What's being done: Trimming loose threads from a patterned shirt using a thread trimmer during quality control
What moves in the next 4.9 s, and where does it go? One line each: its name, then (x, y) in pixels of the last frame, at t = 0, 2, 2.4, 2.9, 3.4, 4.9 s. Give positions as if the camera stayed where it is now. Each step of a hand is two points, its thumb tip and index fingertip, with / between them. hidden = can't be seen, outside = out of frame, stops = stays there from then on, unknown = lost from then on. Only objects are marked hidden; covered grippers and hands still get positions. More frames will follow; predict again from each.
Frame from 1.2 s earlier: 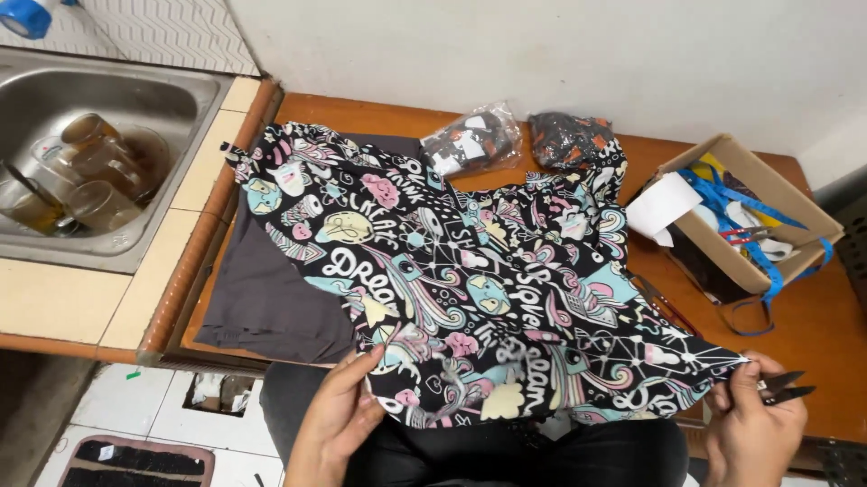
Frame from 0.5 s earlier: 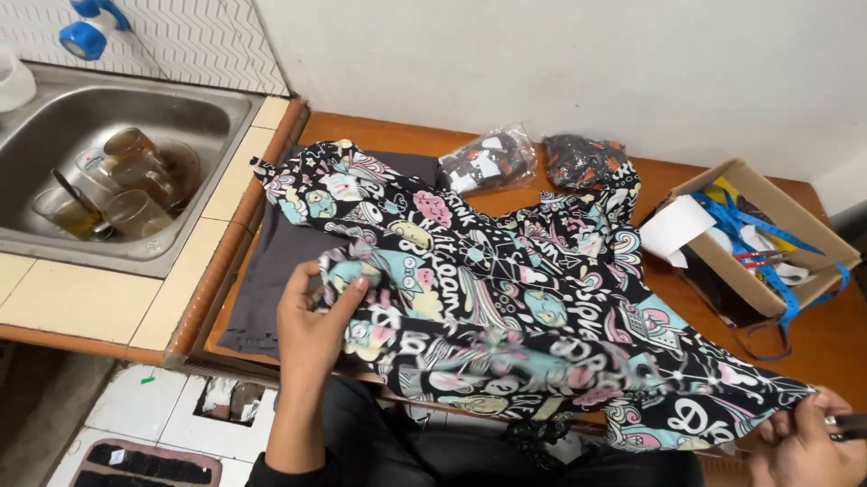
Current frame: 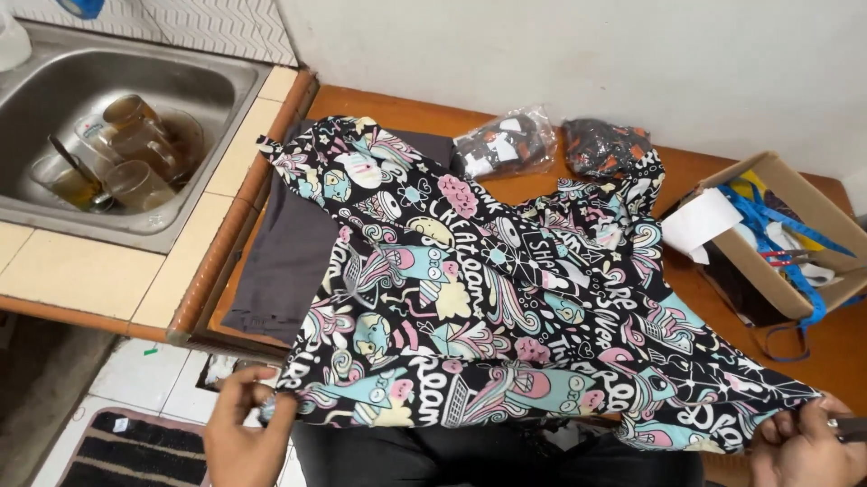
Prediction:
black shirt with pastel doodle pattern: (501, 304) (498, 301) (498, 297) (449, 288) (460, 266) (468, 237)
black thread trimmer snips: (847, 429) hidden hidden (815, 390) (756, 255) outside
left hand: (290, 395)/(278, 374) (256, 334)/(244, 324) (225, 318)/(225, 330) unknown
right hand: (810, 401)/(816, 404) (820, 399)/(809, 424) (808, 403)/(800, 410) (802, 361)/(795, 364) (731, 238)/(737, 227) (866, 282)/(850, 261)

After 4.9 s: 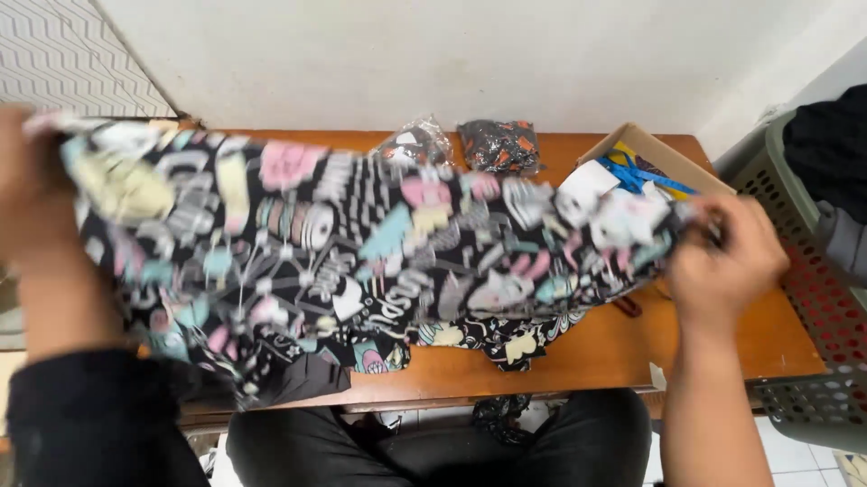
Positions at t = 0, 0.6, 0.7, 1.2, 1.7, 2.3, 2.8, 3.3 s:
black shirt with pastel doodle pattern: (366, 250) (358, 258) (363, 261) (375, 292) (378, 284) (375, 288) (362, 286) (355, 284)
black thread trimmer snips: (713, 235) (554, 355) (576, 353) (682, 373) (672, 377) (643, 358) (620, 343) (605, 317)
left hand: (87, 111)/(83, 115) (348, 328)/(365, 303) (319, 316)/(341, 296) (221, 326)/(235, 296) (368, 344)/(379, 331) (420, 334)/(415, 341) (409, 350)/(416, 354) (399, 326)/(408, 294)
right hand: (699, 217)/(684, 202) (571, 356)/(534, 339) (581, 352)/(563, 334) (659, 356)/(649, 357) (626, 374)/(646, 372) (537, 376)/(533, 366) (592, 343)/(585, 349) (577, 318)/(576, 325)

